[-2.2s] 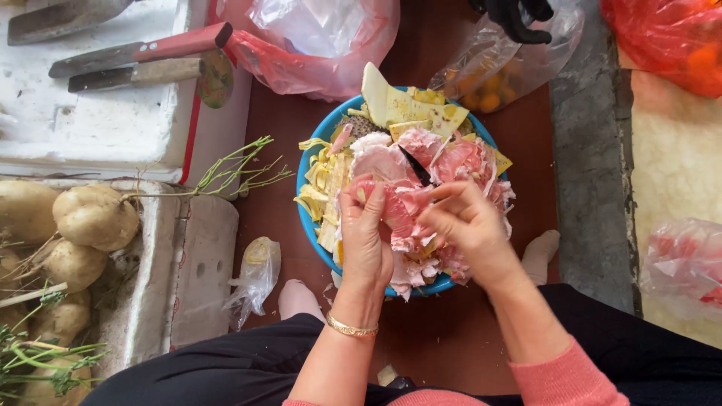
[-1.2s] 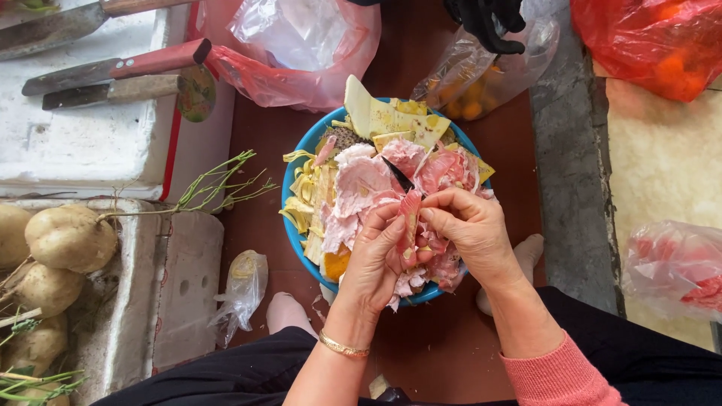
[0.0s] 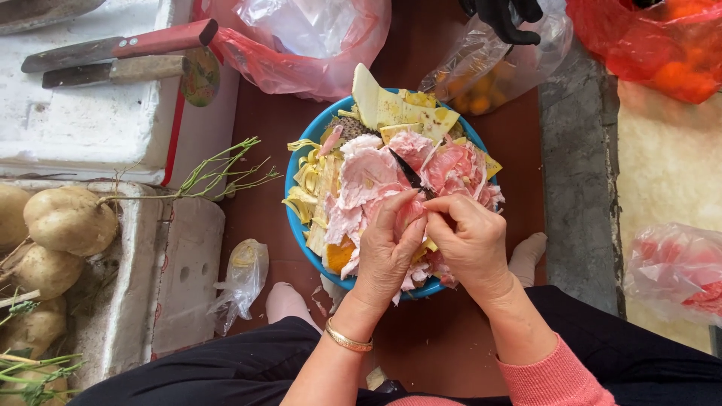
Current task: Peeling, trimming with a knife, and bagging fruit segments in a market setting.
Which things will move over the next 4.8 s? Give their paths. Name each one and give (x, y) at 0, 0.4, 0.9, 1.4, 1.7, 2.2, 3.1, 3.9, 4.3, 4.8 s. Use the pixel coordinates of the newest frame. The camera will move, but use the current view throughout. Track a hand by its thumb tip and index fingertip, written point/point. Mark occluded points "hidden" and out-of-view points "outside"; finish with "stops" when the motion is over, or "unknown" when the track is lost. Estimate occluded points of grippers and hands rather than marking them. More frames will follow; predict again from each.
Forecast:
pink pomelo segment: (411, 214) (414, 219) (395, 217) (385, 219) (394, 217) (396, 220) (410, 233) (400, 217) stops
left hand: (421, 220)/(414, 189) (399, 204)/(409, 185) (386, 207)/(390, 178) (365, 203)/(378, 181) (372, 202)/(381, 198) (380, 196)/(385, 195) (402, 202)/(412, 201) (389, 201)/(389, 174) (396, 212)/(400, 191) (393, 203)/(401, 190)
right hand: (432, 209)/(422, 206) (431, 212)/(429, 208) (404, 239)/(403, 236) (407, 238)/(405, 238) (402, 246)/(401, 246) (403, 244)/(404, 228) (417, 215)/(417, 210) (400, 206)/(403, 203) (415, 210)/(412, 206) (416, 217)/(415, 214)

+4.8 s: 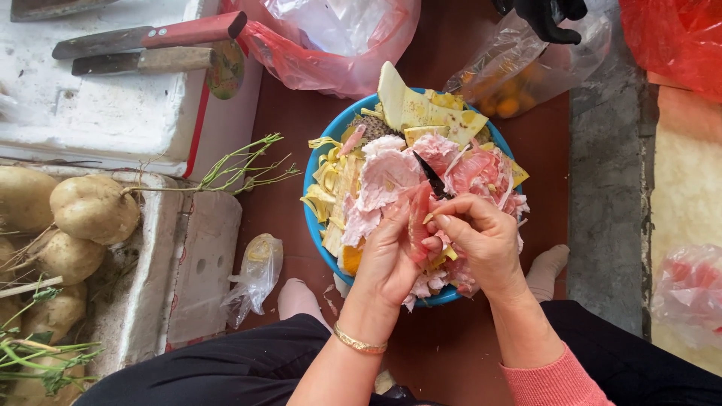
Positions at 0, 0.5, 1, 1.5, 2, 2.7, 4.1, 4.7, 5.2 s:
pink pomelo segment: (419, 221) (420, 221) (425, 210) (421, 212) (417, 209) (415, 212) (405, 217) (416, 215) (395, 211)
left hand: (411, 201)/(420, 189) (413, 204)/(413, 183) (419, 209)/(416, 187) (412, 209)/(409, 189) (410, 206)/(405, 185) (418, 209)/(401, 191) (405, 206)/(392, 188) (423, 217)/(408, 197) (391, 202)/(377, 186)
right hand: (435, 218)/(434, 214) (424, 222)/(426, 219) (430, 220)/(430, 218) (430, 222)/(429, 216) (421, 228)/(422, 222) (437, 217)/(437, 220) (424, 227)/(423, 225) (424, 225)/(425, 229) (422, 231)/(422, 230)

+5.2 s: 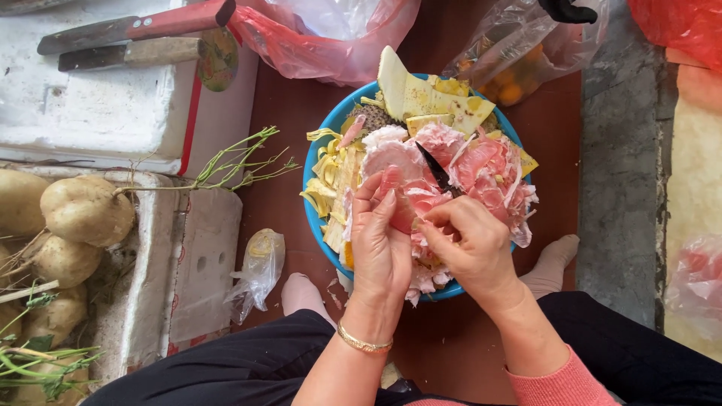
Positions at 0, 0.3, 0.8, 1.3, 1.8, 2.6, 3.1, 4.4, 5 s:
pink pomelo segment: (396, 201) (399, 202) (398, 200) (384, 199) (398, 199) (388, 189) (388, 186) (398, 208) (402, 209)
left hand: (391, 191)/(377, 174) (395, 192)/(380, 175) (388, 192)/(378, 175) (373, 189)/(362, 171) (396, 195)/(383, 168) (384, 192)/(375, 169) (382, 189)/(372, 171) (384, 184)/(401, 167) (384, 183)/(401, 167)
right hand: (424, 220)/(425, 219) (417, 223)/(416, 218) (421, 218)/(424, 209) (417, 214)/(415, 207) (407, 225)/(415, 224) (400, 219)/(414, 222) (402, 220)/(417, 222) (411, 228)/(410, 222) (414, 236)/(417, 235)

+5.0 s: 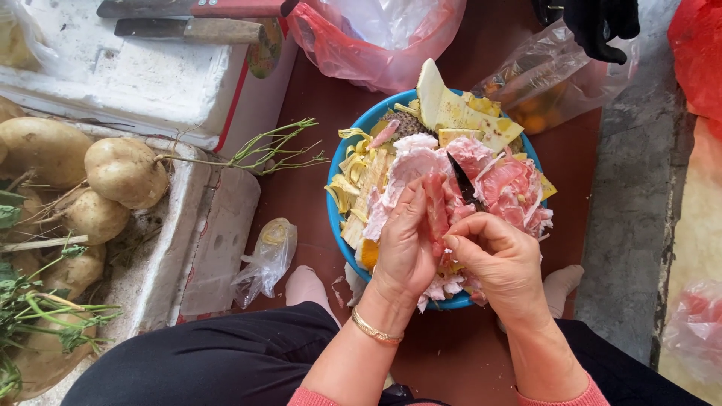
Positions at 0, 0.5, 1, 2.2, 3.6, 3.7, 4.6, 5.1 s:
pink pomelo segment: (435, 212) (431, 209) (445, 215) (417, 215) (439, 224) (442, 225) (439, 223) (448, 222)
small dark paring knife: (467, 189) (467, 189) (467, 189) (507, 224) (460, 265) (458, 263) (481, 282) (472, 264)
left hand: (422, 186)/(438, 173) (411, 183)/(422, 181) (430, 191)/(436, 179) (398, 178)/(419, 169) (422, 191)/(426, 193) (427, 192)/(431, 195) (423, 186)/(431, 175) (437, 195)/(449, 181)
right hand: (444, 240)/(448, 238) (500, 225)/(501, 222) (450, 220)/(451, 218) (516, 241)/(509, 213) (457, 287)/(468, 244) (455, 284)/(463, 241) (475, 303)/(483, 259) (460, 284)/(475, 238)

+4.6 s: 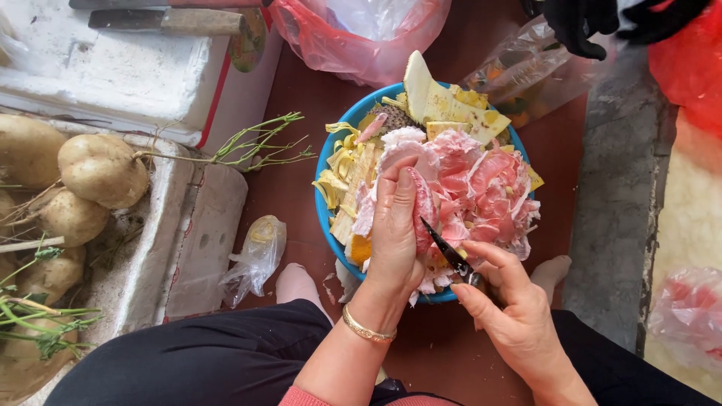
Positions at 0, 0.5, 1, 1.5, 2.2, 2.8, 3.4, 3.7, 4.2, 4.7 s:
pink pomelo segment: (423, 211) (431, 209) (432, 214) (438, 215) (431, 218) (440, 222) (459, 227) (461, 229) (441, 219) (456, 234)
small dark paring knife: (465, 268) (456, 250) (467, 270) (462, 250) (476, 279) (486, 281) (472, 261) (493, 260) (487, 276) (476, 256)
left hand: (406, 174)/(415, 163) (419, 182)/(432, 168) (415, 178)/(425, 164) (432, 193)/(435, 171) (417, 187)/(436, 178) (436, 185)/(450, 161) (457, 196)/(471, 174) (458, 197)/(474, 172) (435, 183)/(449, 159) (449, 196)/(461, 172)
right hand: (460, 289)/(467, 246) (444, 271)/(458, 225) (462, 294)/(473, 240) (451, 274)/(458, 229) (478, 308)/(490, 238) (477, 306)/(480, 243) (463, 288)/(467, 241) (488, 275)/(477, 231) (476, 301)/(489, 236) (460, 280)/(471, 228)

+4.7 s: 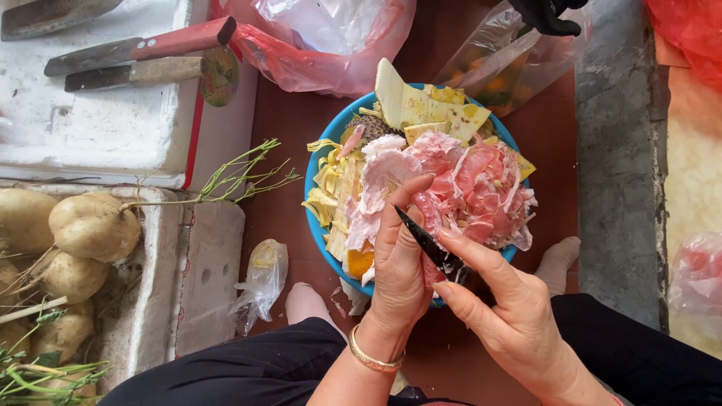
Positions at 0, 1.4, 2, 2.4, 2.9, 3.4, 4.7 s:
pink pomelo segment: (430, 246) (430, 245) (429, 250) (432, 251) (424, 247) (433, 250) (366, 221)
small dark paring knife: (453, 266) (455, 264) (487, 267) (492, 256) (473, 256) (468, 243) (454, 218)
left hand: (415, 211)/(429, 181) (420, 212)/(432, 184) (431, 219)/(451, 199) (434, 218)/(451, 207) (424, 210)/(440, 196) (431, 212)/(448, 201) (346, 190)/(349, 172)
right hand: (443, 291)/(447, 237) (444, 292)/(456, 226) (500, 272)/(471, 235) (503, 261)/(478, 220) (460, 274)/(457, 217) (458, 268)/(461, 218) (528, 178)/(533, 201)

